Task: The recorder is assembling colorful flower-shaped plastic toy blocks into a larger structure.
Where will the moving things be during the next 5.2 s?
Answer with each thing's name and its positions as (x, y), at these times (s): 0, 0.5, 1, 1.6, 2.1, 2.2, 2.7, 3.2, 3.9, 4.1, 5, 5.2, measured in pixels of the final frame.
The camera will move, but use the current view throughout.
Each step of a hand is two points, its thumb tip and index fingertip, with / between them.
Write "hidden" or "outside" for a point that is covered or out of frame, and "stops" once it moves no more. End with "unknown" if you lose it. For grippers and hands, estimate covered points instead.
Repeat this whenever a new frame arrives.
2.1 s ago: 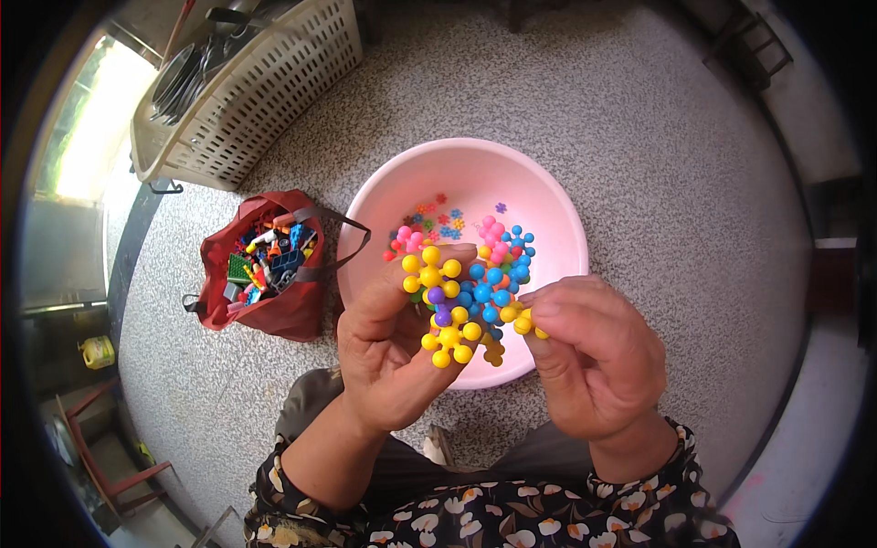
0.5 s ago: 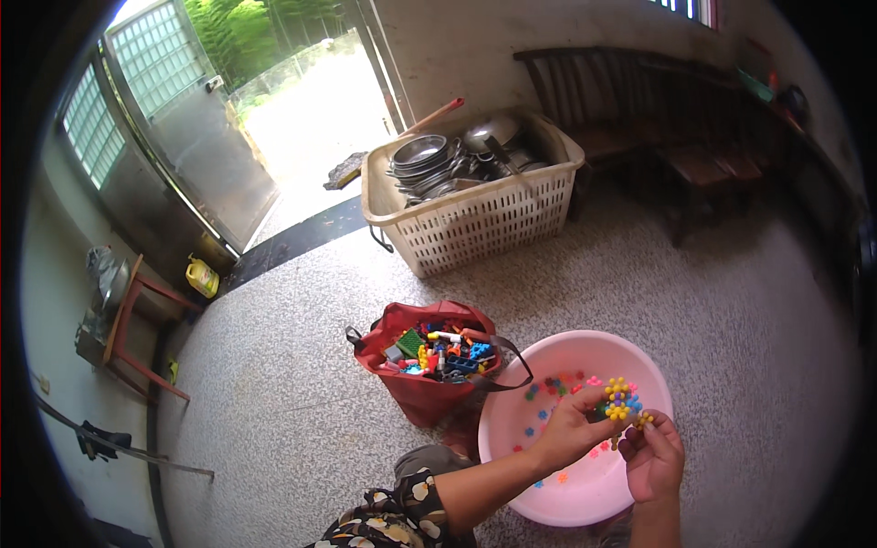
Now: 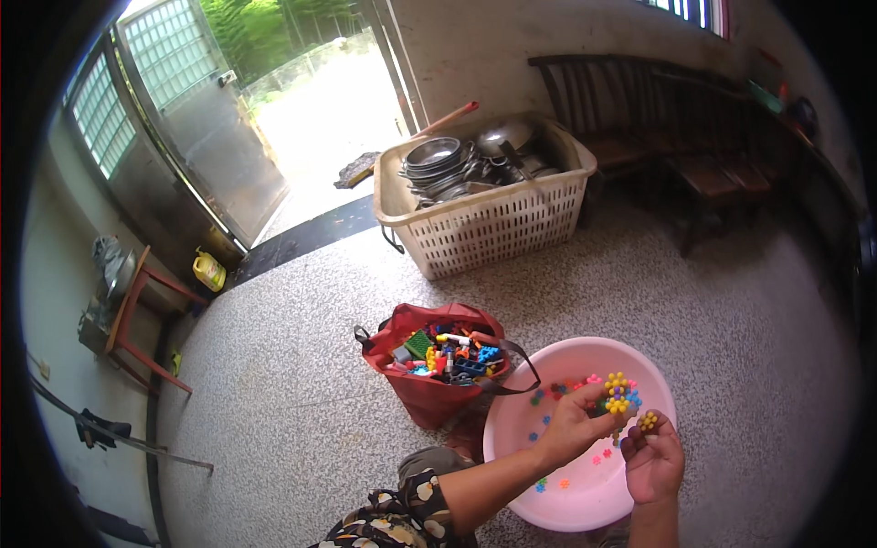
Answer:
right hand: (651, 439)/(653, 413) (647, 452)/(657, 412) (645, 456)/(655, 413) (641, 456)/(650, 415) (640, 457)/(649, 414) (640, 457)/(649, 414) (639, 459)/(649, 417) (638, 454)/(644, 415) (638, 455)/(646, 419) (639, 454)/(645, 418) (640, 448)/(647, 418) (641, 445)/(647, 418)

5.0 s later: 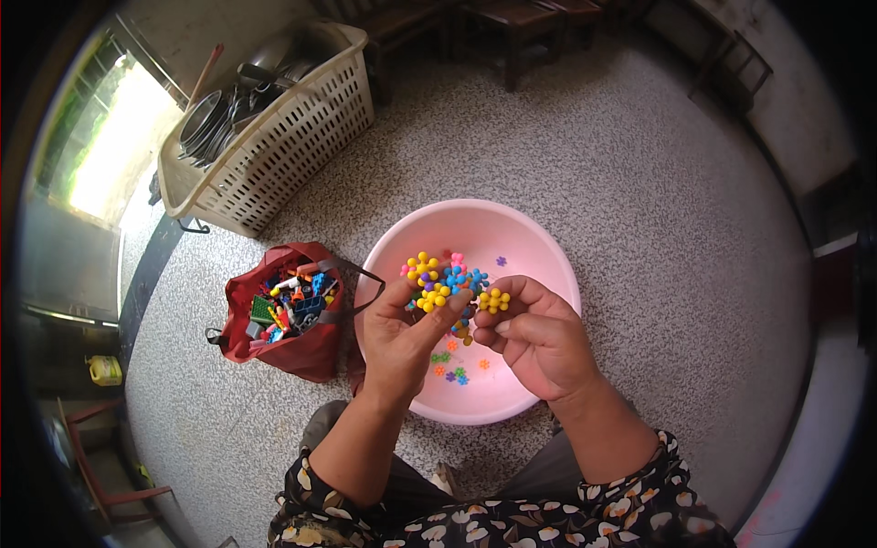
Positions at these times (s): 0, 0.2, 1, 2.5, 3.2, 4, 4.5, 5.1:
multicolored flower-block structure: (443, 284) (442, 283) (442, 292) (467, 331) (466, 334) (463, 326) (466, 326) (465, 319)
yellow flower block: (493, 300) (493, 301) (504, 303) (507, 353) (513, 354) (521, 340) (508, 347) (498, 332)
left hand: (456, 298)/(448, 265) (455, 298)/(447, 266) (460, 313)/(445, 271) (472, 355)/(470, 312) (481, 364)/(468, 315) (465, 352)/(458, 307) (472, 351)/(463, 309) (466, 343)/(456, 300)
right hand: (507, 328)/(496, 287) (505, 325)/(495, 288) (506, 317)/(502, 292) (509, 360)/(517, 335) (511, 363)/(518, 335) (518, 354)/(521, 327) (512, 351)/(513, 327) (514, 343)/(516, 319)

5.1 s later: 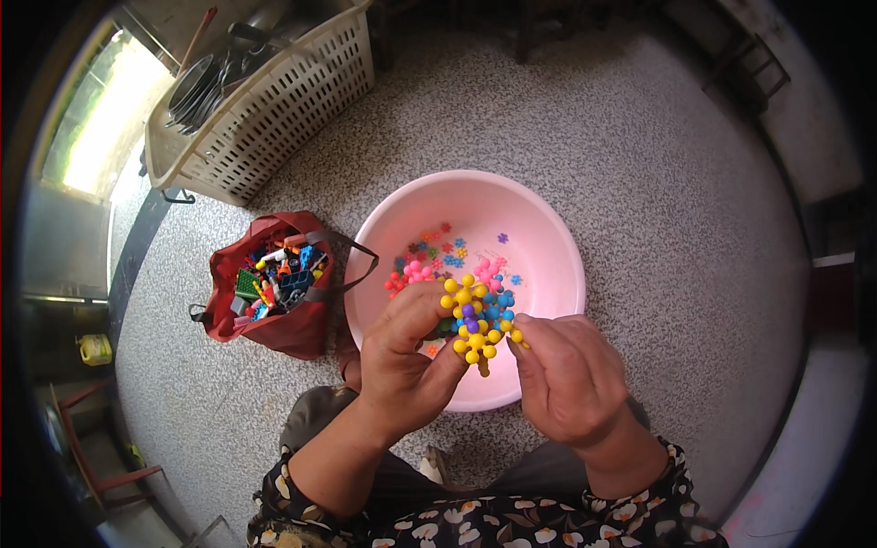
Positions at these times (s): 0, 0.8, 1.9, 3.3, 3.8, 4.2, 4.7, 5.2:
multicolored flower-block structure: (471, 312) (473, 302) (293, 317) (367, 300) (358, 282) (454, 313) (475, 338) (459, 328)
yellow flower block: (511, 332) (508, 318) (288, 340) (381, 311) (369, 282) (473, 347) (492, 383) (477, 373)
green flower block: hidden hidden hidden (449, 324) (504, 262) (563, 266) (586, 291) (563, 296)
orange flower block: hidden hidden hidden (459, 332) (528, 253) (590, 271) (601, 335) (595, 315)
left hand: (471, 341)/(462, 290) (468, 329)/(464, 293) (274, 337)/(266, 295) (364, 317)/(360, 277) (360, 299)/(358, 247) (459, 366)/(459, 286) (485, 379)/(479, 321) (463, 381)/(470, 307)
right hand: (528, 345)/(535, 319) (521, 338)/(534, 306) (427, 349)/(426, 337) (451, 314)/(443, 318) (523, 256)/(500, 235) (579, 269)/(558, 252) (605, 290)/(591, 280) (581, 295)/(566, 281)

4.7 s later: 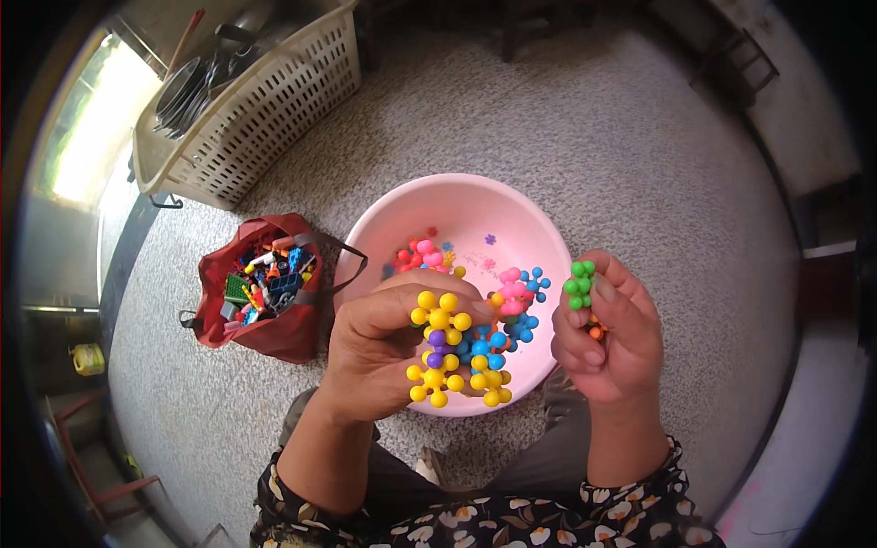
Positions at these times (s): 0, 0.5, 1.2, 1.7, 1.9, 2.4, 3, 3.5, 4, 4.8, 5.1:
multicolored flower-block structure: (469, 336) (453, 326) (424, 333) (431, 304) (430, 291) (441, 296) (442, 293) (447, 293) (441, 310) (465, 350) (473, 357)
yellow flower block: (488, 381) (472, 372) (438, 392) (456, 339) (460, 321) (479, 324) (482, 313) (487, 315) (470, 338) (498, 388) (503, 394)
green flower block: (580, 285) (556, 290) (536, 302) (542, 314) (538, 333) (511, 346) (514, 333) (512, 327) (496, 363) (508, 413) (512, 416)
orange flower block: (596, 329) (590, 309) (572, 315) (594, 323) (595, 350) (557, 380) (550, 367) (551, 358) (573, 325) (536, 295) (535, 304)
green flower block: hidden hidden hidden hidden (587, 339) (560, 367) (557, 356) (557, 347) (557, 305) (566, 291) (568, 300)
left hand: (480, 377)/(472, 318) (459, 380)/(462, 304) (406, 378)/(413, 318) (444, 353)/(428, 284) (440, 336)/(424, 266) (456, 338)/(437, 268) (456, 326)/(438, 269) (456, 329)/(446, 272) (446, 342)/(436, 279) (452, 390)/(457, 323) (464, 388)/(465, 331)
right hand: (599, 284)/(584, 274) (575, 289)/(559, 275) (557, 301)/(541, 284) (559, 314)/(549, 283) (546, 343)/(549, 303) (506, 366)/(526, 324) (497, 347)/(518, 312) (504, 340)/(516, 307) (582, 284)/(553, 267) (551, 290)/(529, 271) (554, 296)/(527, 283)

